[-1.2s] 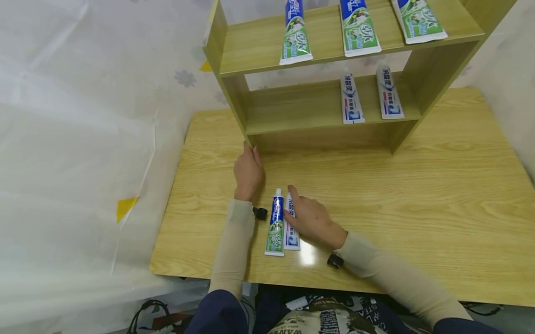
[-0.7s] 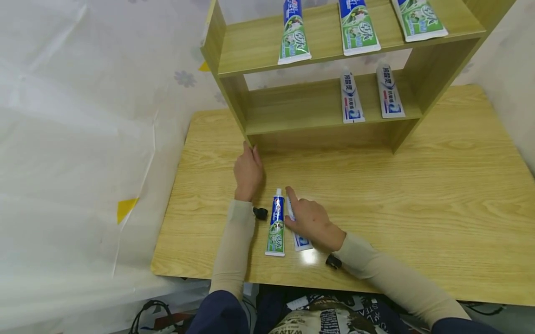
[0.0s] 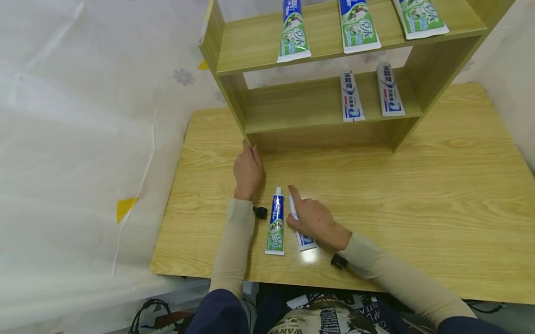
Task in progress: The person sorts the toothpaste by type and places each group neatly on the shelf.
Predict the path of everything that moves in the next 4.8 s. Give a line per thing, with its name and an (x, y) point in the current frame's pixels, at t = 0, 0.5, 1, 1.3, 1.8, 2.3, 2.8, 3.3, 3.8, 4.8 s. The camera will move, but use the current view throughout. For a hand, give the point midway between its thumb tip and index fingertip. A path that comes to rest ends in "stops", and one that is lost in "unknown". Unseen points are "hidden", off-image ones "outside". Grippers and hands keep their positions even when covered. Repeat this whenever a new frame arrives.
white and blue toothpaste tube: (300, 222) (299, 206) (300, 152) (300, 123) (307, 105) (307, 100) stops
right hand: (292, 200) (291, 186) (294, 131) (294, 102) (306, 80) (304, 77) (302, 77) (314, 76) (312, 120) (291, 178)

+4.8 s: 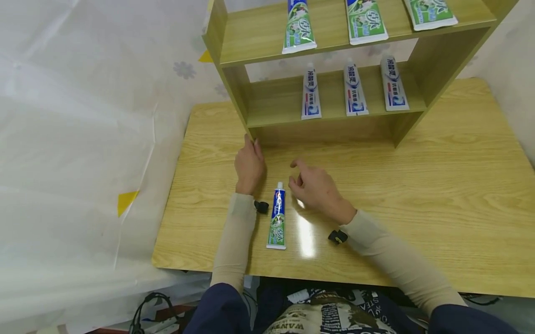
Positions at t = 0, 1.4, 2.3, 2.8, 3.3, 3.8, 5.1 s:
green and blue toothpaste tube: (278, 217) (291, 217) (299, 177) (290, 146) (280, 99) (259, 36) hidden
right hand: (293, 174) (283, 194) (289, 151) (281, 117) (269, 59) outside unknown

